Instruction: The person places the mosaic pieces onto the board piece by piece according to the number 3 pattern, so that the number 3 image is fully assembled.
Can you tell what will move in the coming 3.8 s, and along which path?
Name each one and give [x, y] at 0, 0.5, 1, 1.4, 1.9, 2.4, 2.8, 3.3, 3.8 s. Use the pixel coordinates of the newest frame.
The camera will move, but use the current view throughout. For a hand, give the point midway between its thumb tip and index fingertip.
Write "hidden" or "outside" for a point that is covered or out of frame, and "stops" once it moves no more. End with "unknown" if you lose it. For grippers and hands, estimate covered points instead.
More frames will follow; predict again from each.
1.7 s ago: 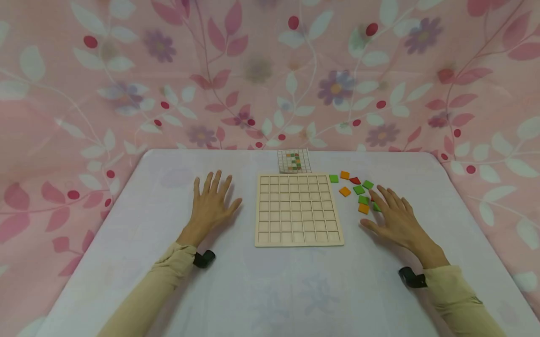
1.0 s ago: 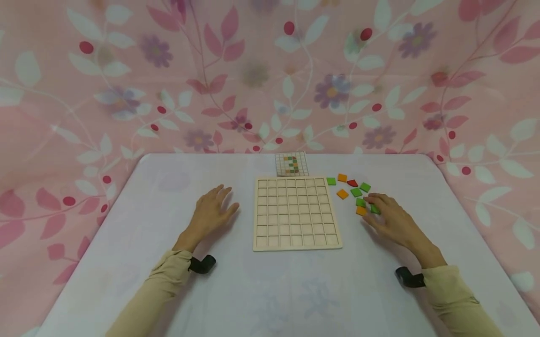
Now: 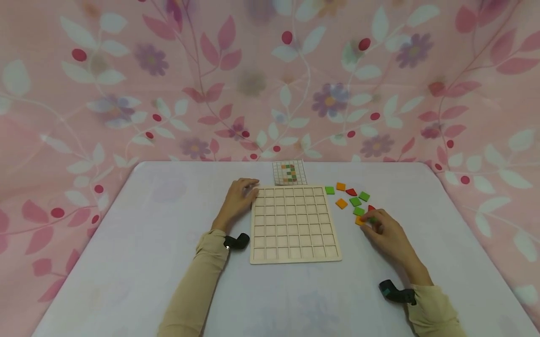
orange square mosaic tile: [359, 221] [360, 221] [359, 220] [358, 218] [346, 217] [336, 213] [327, 209] [319, 205] [310, 200]
right hand: [362, 226] [362, 226] [361, 224] [359, 222] [347, 220] [337, 217] [329, 213] [319, 209] [311, 204]

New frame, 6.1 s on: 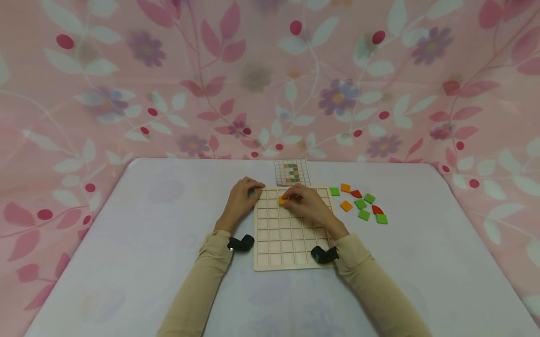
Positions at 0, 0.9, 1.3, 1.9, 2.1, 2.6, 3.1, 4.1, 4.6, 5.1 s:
right hand: [282, 203] [281, 202] [281, 202] [282, 200] [283, 200] [289, 199] [306, 199] [350, 206] [371, 207] [383, 213]

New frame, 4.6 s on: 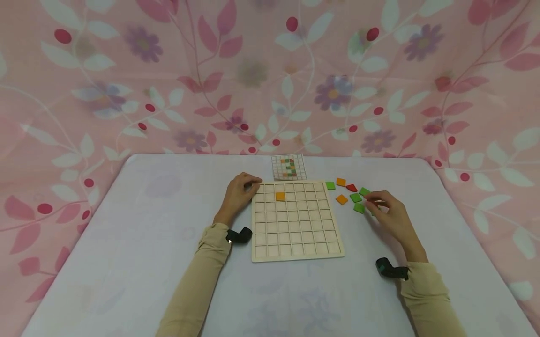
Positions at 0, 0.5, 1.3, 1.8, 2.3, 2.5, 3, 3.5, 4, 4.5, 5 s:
green square mosaic tile: [374, 210] [374, 210] [375, 213] [375, 213] [376, 213] [376, 212] [373, 209] [367, 206] [361, 205] [355, 202] [348, 198]
right hand: [365, 201] [377, 207] [376, 215] [376, 214] [375, 215] [375, 214] [373, 212] [367, 209] [362, 208] [355, 205] [350, 202]

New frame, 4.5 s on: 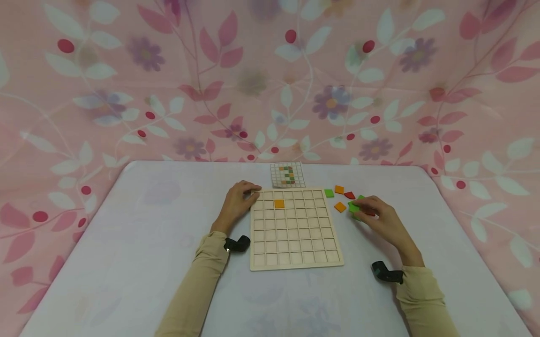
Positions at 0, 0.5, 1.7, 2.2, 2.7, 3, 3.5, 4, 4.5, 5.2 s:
green square mosaic tile: [354, 209] [347, 204] [330, 196] [319, 195] [310, 194] [306, 194] [298, 197] [292, 200] stops
right hand: [354, 211] [349, 208] [330, 198] [317, 198] [310, 196] [305, 197] [297, 199] [290, 202] stops

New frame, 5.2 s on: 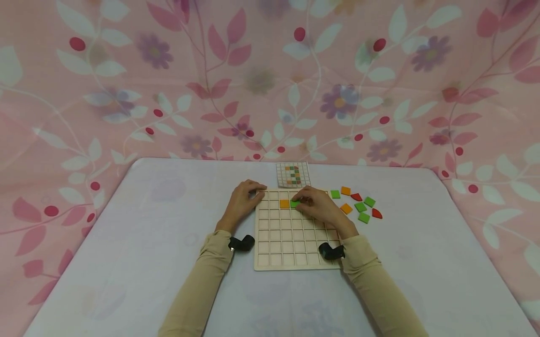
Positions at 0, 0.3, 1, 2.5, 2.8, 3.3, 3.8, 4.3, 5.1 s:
right hand: [293, 205] [292, 205] [293, 206] [299, 203] [307, 204] [318, 205] [329, 206] [342, 208] [371, 208]

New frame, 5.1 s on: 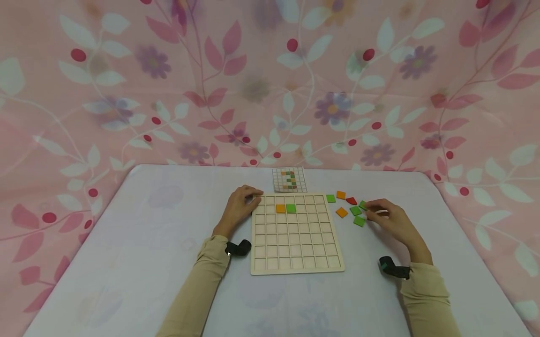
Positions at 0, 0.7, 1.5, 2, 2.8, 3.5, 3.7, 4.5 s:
red quarter-circle mosaic tile: hidden [371, 216] [372, 214] [373, 212] [368, 208] [357, 205] [355, 205] [343, 202]
right hand: [365, 211] [369, 215] [368, 217] [369, 214] [365, 210] [354, 209] [352, 208] [340, 205]

